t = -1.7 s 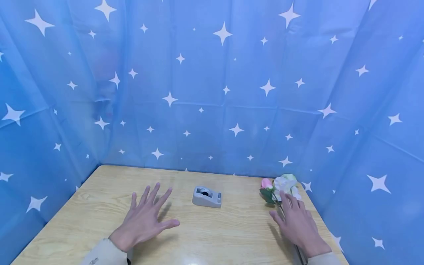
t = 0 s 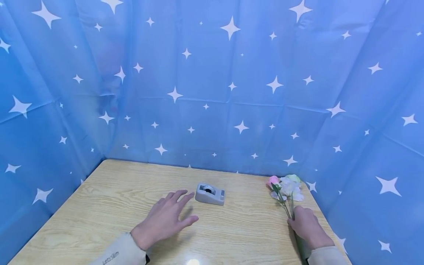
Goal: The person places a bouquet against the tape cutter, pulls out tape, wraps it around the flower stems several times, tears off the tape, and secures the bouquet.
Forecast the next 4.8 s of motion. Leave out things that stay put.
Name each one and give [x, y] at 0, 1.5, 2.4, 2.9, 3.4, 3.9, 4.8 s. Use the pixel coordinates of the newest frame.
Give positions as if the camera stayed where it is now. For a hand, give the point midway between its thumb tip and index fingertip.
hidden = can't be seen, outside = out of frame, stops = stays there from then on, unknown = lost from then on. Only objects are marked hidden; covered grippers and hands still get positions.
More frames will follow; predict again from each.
artificial flower bouquet: [286, 199] [266, 194] [248, 192] [245, 191] [247, 193] [246, 183] [246, 183]
left hand: [200, 205] [219, 209] [230, 209] [231, 210] [231, 209] [228, 205] [214, 191]
right hand: [298, 222] [276, 215] [254, 213] [249, 210] [247, 211] [250, 205] [236, 192]

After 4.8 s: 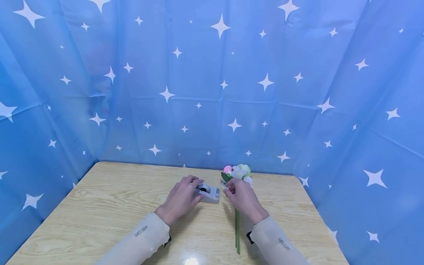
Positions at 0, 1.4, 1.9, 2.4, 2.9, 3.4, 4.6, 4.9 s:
right hand: [230, 190] [216, 192] [218, 192] [218, 193] [219, 191] [221, 190] [221, 190] [225, 191]

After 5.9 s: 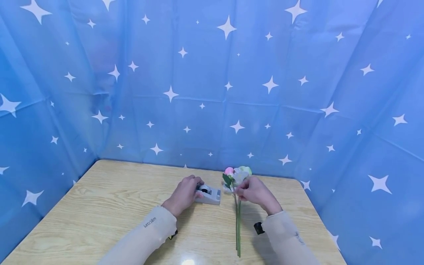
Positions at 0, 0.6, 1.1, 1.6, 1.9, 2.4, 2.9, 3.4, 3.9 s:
right hand: [242, 194] [251, 200] [250, 202] [249, 205] [250, 206] [249, 206] [247, 204] stops

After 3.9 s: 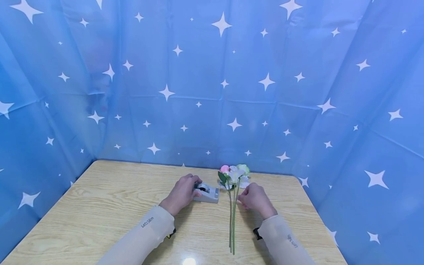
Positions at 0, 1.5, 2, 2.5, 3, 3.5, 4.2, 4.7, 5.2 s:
artificial flower bouquet: [233, 191] [236, 190] [237, 189] [238, 186] [236, 183] [237, 179] stops
left hand: [207, 188] [207, 188] [207, 188] [207, 188] [207, 188] [207, 188] [207, 188] [219, 197] [233, 207]
right hand: [245, 201] [241, 207] [241, 205] [241, 199] [238, 195] [238, 190] [237, 188] stops

